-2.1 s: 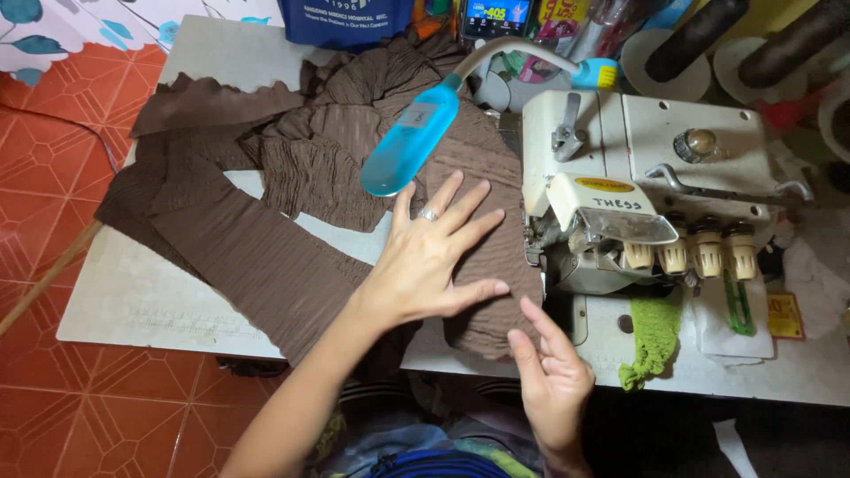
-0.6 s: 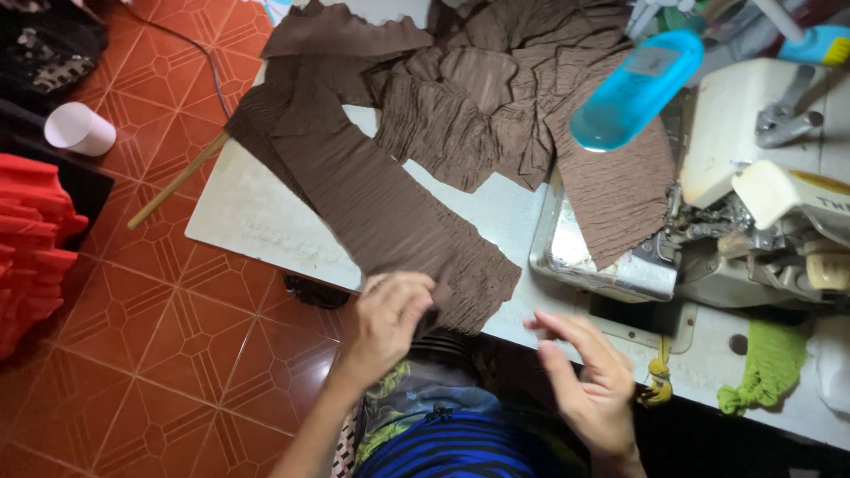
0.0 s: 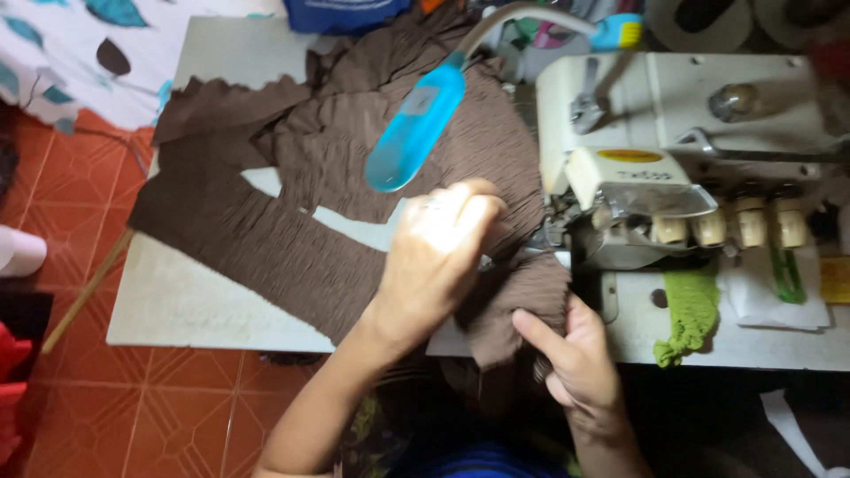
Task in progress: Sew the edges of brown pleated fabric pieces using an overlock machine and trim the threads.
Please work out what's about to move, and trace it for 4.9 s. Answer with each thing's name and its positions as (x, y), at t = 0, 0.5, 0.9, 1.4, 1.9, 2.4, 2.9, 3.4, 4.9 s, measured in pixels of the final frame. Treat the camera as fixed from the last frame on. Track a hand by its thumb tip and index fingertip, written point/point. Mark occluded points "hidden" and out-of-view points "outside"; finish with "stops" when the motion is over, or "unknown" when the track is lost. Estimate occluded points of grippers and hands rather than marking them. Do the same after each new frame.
brown pleated fabric piece: (511, 305) (520, 342) (541, 339) (550, 333) (513, 289) (538, 295) (518, 271) (507, 222) (487, 193)
left hand: (502, 240)/(498, 235) (521, 346)/(520, 264) (516, 340)/(521, 286) (514, 305)/(515, 299) (522, 216)/(490, 225) (546, 263)/(538, 240) (541, 230)/(529, 154) (513, 128)/(480, 68) (470, 180)/(437, 123)
right hand: (519, 328)/(521, 304) (531, 339)/(524, 319) (567, 331)/(540, 316) (565, 328)/(541, 329) (497, 336)/(490, 323) (509, 351)/(513, 333) (513, 364)/(568, 317) (519, 358)/(543, 327) (523, 303)/(530, 263)

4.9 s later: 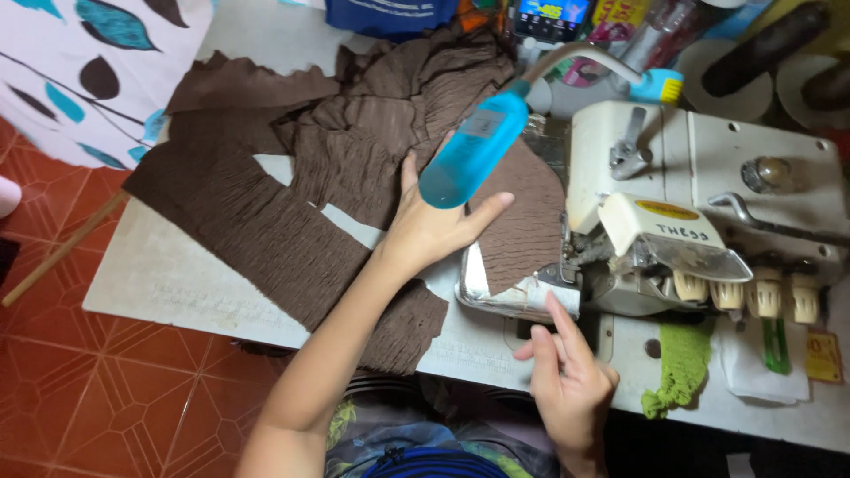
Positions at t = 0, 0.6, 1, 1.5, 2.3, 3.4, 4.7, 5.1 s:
brown pleated fabric piece: (259, 239) (285, 242) (280, 225) (390, 326) (512, 308) (545, 335) (517, 282) (523, 246)
left hand: (505, 204)/(479, 143) (395, 340)/(383, 346) (354, 278)/(353, 288) (460, 453)/(440, 454) outside/(509, 477) (554, 350)/(567, 286) (415, 170)/(423, 164) (548, 369)/(554, 312)
right hand: (538, 333)/(551, 295) (493, 375)/(487, 351) (481, 370)/(440, 347) (382, 231)/(354, 235) (551, 284)/(521, 264) (510, 404)/(511, 385) (514, 395)/(545, 360) (529, 375)/(554, 338)

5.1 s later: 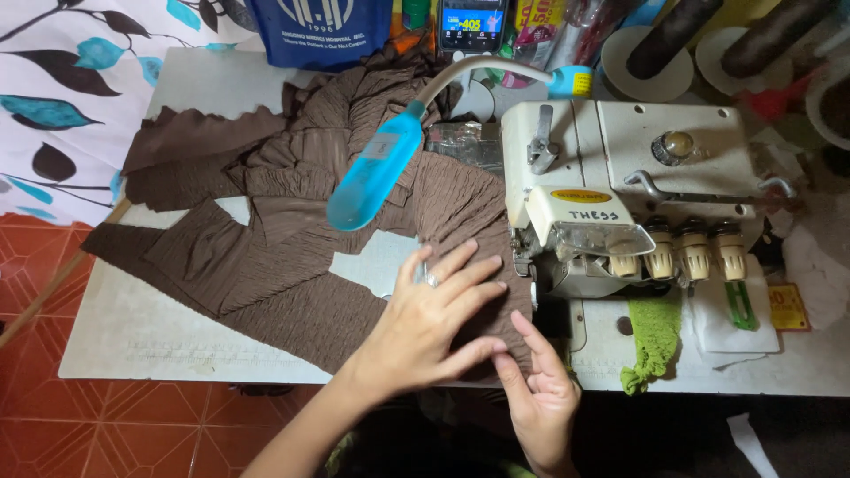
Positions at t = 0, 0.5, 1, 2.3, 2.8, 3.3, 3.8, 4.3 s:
brown pleated fabric piece: (465, 232) (462, 212) (467, 197) (467, 197) (467, 197) (467, 197) hidden hidden
brown pleated fabric piece: (219, 255) (219, 255) (226, 231) (484, 352) (487, 350) (486, 333) (482, 280) (461, 239)
left hand: (503, 343)/(502, 289) (489, 281)/(480, 215) (269, 246)/(257, 238) (498, 279)/(472, 286) (507, 268)/(484, 263) (511, 306)/(507, 234) (488, 210)/(470, 147) (383, 146)/(360, 106)
right hand: (498, 355)/(516, 316) (501, 323)/(506, 283) (484, 374)/(481, 343) (487, 431)/(476, 384) (479, 417)/(467, 398) (481, 410)/(472, 396) (494, 410)/(543, 367) (498, 383)/(522, 347)

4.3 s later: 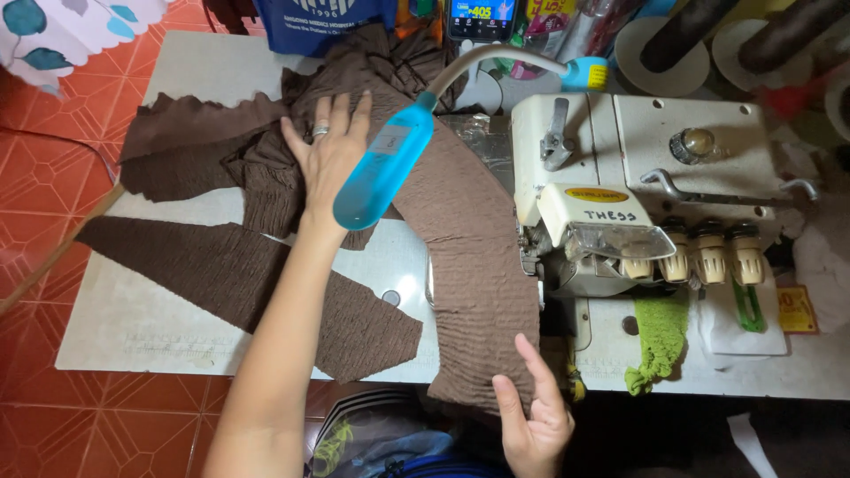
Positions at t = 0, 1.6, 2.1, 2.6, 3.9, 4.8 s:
brown pleated fabric piece: (465, 232) (325, 167) stops
brown pleated fabric piece: (232, 272) (257, 296) (351, 372) (477, 335) (518, 323) (491, 279)
left hand: (388, 136)/(365, 94) (382, 400)/(375, 361) outside outside (539, 345)/(536, 269) (479, 182)/(454, 129)
right hand: (500, 378)/(524, 343) (385, 387)/(386, 363) (425, 358)/(385, 392) (477, 298)/(472, 265) (503, 406)/(515, 374) (504, 406)/(530, 372)

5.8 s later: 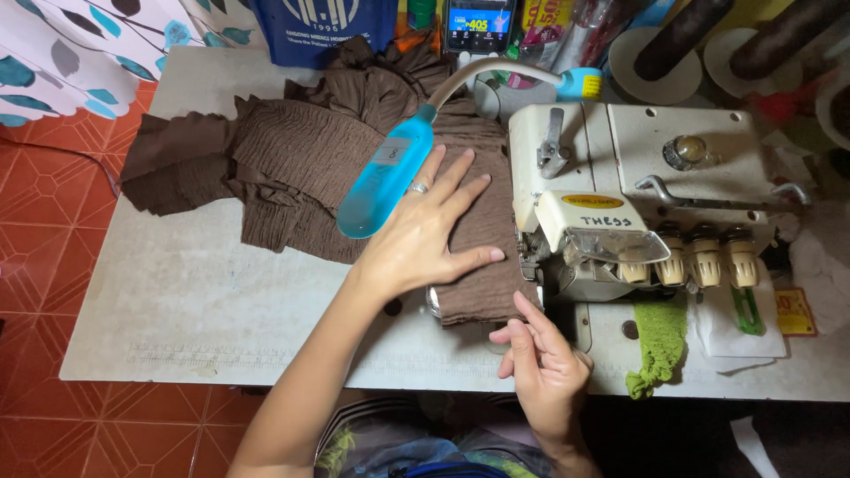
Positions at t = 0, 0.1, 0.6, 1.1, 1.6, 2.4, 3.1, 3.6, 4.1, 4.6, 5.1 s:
brown pleated fabric piece: (475, 219) (476, 212) (470, 192) (496, 230) (451, 257) (464, 239) (452, 344) outside outside outside outside
green thread snips: (746, 311) (746, 311) (746, 311) (748, 320) (759, 367) (562, 333) outside outside outside outside (648, 461)
left hand: (499, 256)/(485, 178) (493, 239)/(479, 162) (480, 198)/(448, 148) (510, 185)/(510, 149) (420, 231)/(411, 234) (476, 339)/(448, 357) (568, 477)/(553, 466) outside (535, 443)/(512, 446) (552, 413)/(538, 418) (547, 422)/(535, 428)
right hand: (513, 325)/(517, 294) (513, 322)/(514, 290) (553, 349)/(548, 319) (739, 318)/(756, 307) (755, 393)/(753, 377) (545, 319)/(561, 306) (554, 461)/outside unknown

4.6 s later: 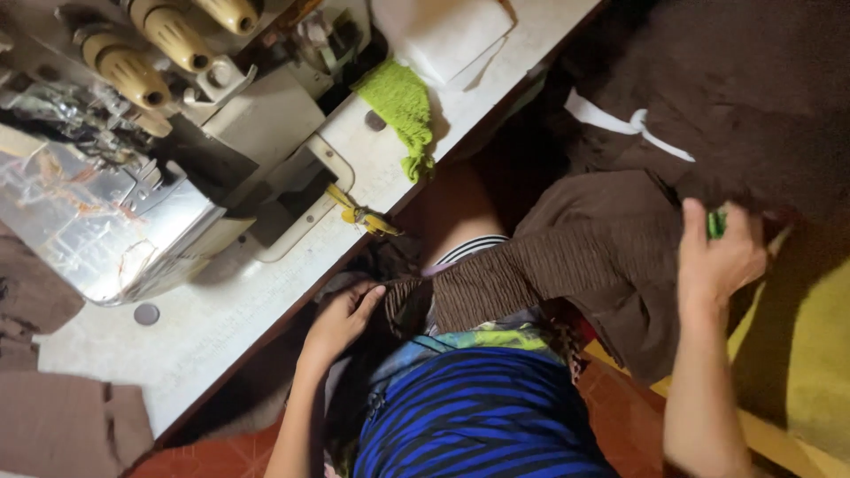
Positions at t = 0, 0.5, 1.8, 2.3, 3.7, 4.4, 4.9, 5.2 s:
brown pleated fabric piece: hidden hidden hidden hidden hidden (514, 346) (543, 247) (539, 243)
green thread snips: (717, 223) (444, 283) (507, 272) (460, 275) (426, 259) (712, 297) (724, 223) (479, 271)
left hand: (382, 289)/(385, 297) (380, 302)/(383, 311) (396, 263)/(393, 261) (402, 274)/(401, 286) (372, 273)/(372, 272) (368, 380)/(364, 377) (380, 266)/(385, 267) (383, 253)/(378, 259)
right hand: (692, 196)/(723, 204) (441, 294)/(463, 288) (481, 269)/(494, 252) (434, 296)/(443, 256) (421, 269)/(434, 249) (676, 308)/(672, 294) (703, 200)/(728, 207) (453, 271)/(465, 248)

